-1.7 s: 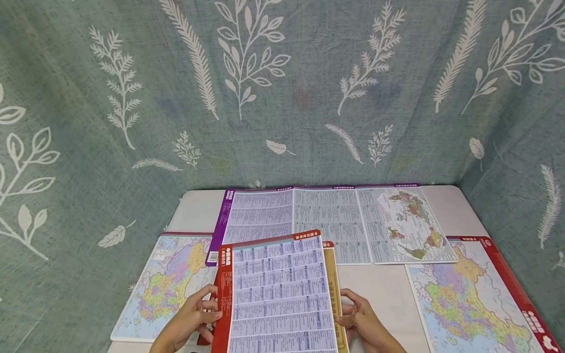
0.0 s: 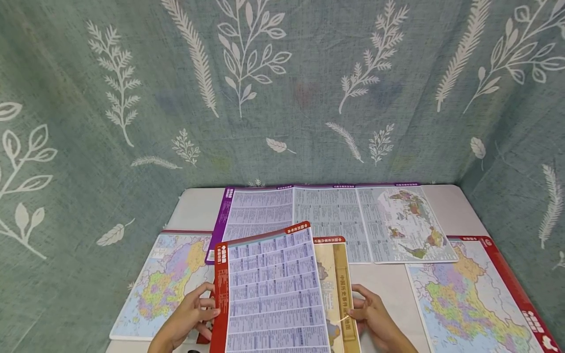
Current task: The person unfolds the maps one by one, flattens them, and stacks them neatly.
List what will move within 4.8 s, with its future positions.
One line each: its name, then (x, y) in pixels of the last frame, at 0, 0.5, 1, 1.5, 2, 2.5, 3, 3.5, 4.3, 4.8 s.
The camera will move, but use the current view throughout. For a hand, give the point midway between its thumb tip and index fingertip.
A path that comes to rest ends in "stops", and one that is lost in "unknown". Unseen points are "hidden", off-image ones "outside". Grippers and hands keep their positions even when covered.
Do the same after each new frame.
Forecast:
red-edged folding history map with text panels: (282, 295) (284, 292) (286, 290) (287, 289) (288, 289) (285, 287) (278, 287) (273, 286) (271, 284) (271, 279)
left hand: (211, 300) (206, 297) (205, 295) (206, 294) (205, 295) (202, 295) (200, 295) (198, 294) (197, 294) (194, 288)
right hand: (334, 300) (345, 294) (351, 292) (354, 291) (358, 289) (359, 289) (360, 288) (365, 285) (369, 281) (379, 274)

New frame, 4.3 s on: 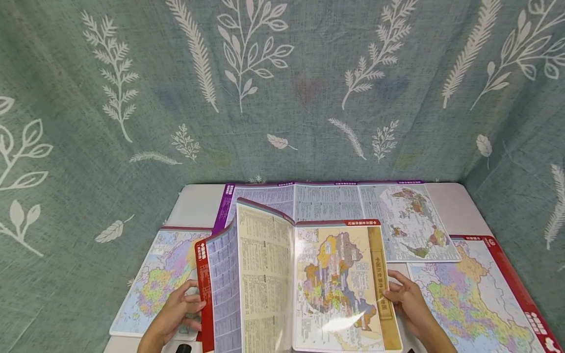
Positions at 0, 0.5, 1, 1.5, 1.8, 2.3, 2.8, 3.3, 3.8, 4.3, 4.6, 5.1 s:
red-edged folding history map with text panels: (271, 282) (271, 278) (272, 274) (273, 273) (274, 270) (278, 259) (283, 251) (296, 245) (308, 238) (316, 233) (320, 232) (329, 225)
left hand: (196, 292) (194, 285) (193, 283) (193, 281) (194, 279) (190, 270) (188, 260) (191, 251) (193, 241) (193, 235) (194, 232) (194, 221)
right hand: (370, 280) (381, 273) (387, 271) (388, 269) (390, 268) (397, 261) (403, 254) (417, 241) (428, 235) (437, 232) (440, 228) (454, 218)

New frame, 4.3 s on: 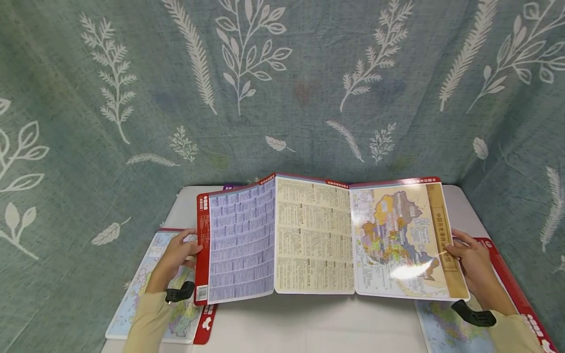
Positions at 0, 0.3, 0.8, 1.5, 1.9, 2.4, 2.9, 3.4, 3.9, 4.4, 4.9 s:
red-edged folding history map with text panels: (314, 235) (318, 234) (327, 227) (337, 216) (341, 215) (332, 219) (330, 226) stops
left hand: (191, 237) (192, 234) (192, 223) (201, 205) (207, 202) (203, 205) (206, 209) (210, 221) (209, 224) (203, 222) (194, 223)
right hand: (434, 234) (437, 230) (451, 221) (457, 206) (456, 200) (442, 206) (435, 210) (426, 228) (420, 234) (405, 226) (387, 226)

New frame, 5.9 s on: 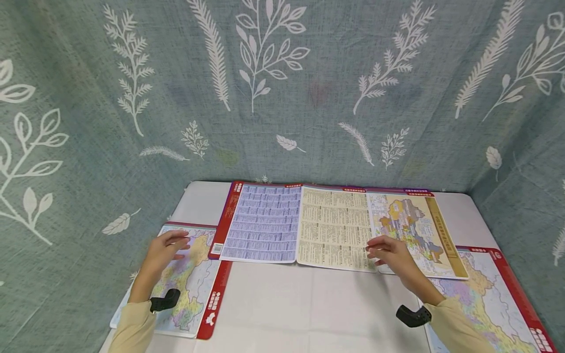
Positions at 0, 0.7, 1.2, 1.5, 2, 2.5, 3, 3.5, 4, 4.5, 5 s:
red-edged folding map of China's provinces: (177, 278) (177, 278) (177, 278) (177, 278) (177, 278) (183, 275) (187, 279) (165, 295) (128, 298) hidden (176, 283)
left hand: (177, 235) (162, 246) (149, 255) (144, 264) (130, 268) (133, 267) (136, 269) (111, 279) (75, 277) (68, 262) (100, 247)
right hand: (358, 245) (333, 252) (311, 256) (294, 262) (264, 273) (232, 283) (220, 289) (208, 309) (192, 312) (190, 289) (209, 268)

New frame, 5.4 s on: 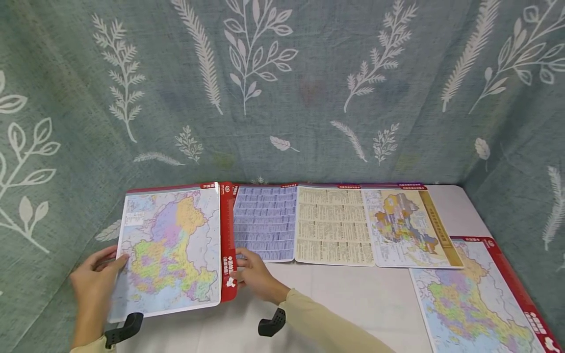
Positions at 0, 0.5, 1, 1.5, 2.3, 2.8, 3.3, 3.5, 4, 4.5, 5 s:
red-edged folding map of China's provinces: (175, 251) (199, 242) (213, 238) (217, 236) (231, 232) (241, 229) (246, 227) (245, 225) (243, 225) (237, 224) (236, 223)
left hand: (115, 249) (143, 241) (156, 239) (158, 238) (161, 237) (166, 234) stops
right hand: (219, 264) (243, 256) (257, 250) (263, 251) (286, 246) (299, 245) (308, 244) (311, 244) (316, 245) (323, 244) (328, 245)

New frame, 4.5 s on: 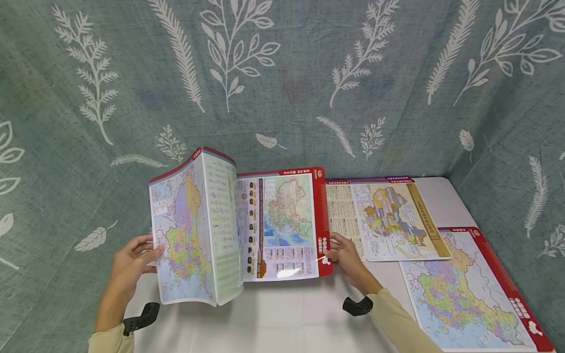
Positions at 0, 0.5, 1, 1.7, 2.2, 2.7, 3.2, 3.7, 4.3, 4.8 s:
red-edged folding map of China's provinces: (224, 227) (223, 225) (226, 224) (233, 222) (244, 217) (253, 213) (268, 209) (286, 206) (307, 211) (313, 212)
left hand: (151, 241) (152, 242) (152, 243) (150, 246) (154, 244) (155, 243) (161, 237) (170, 224) (179, 213) (190, 209)
right hand: (313, 243) (319, 243) (324, 245) (337, 247) (355, 240) (374, 236) (393, 230) (415, 218) (436, 211) (440, 212)

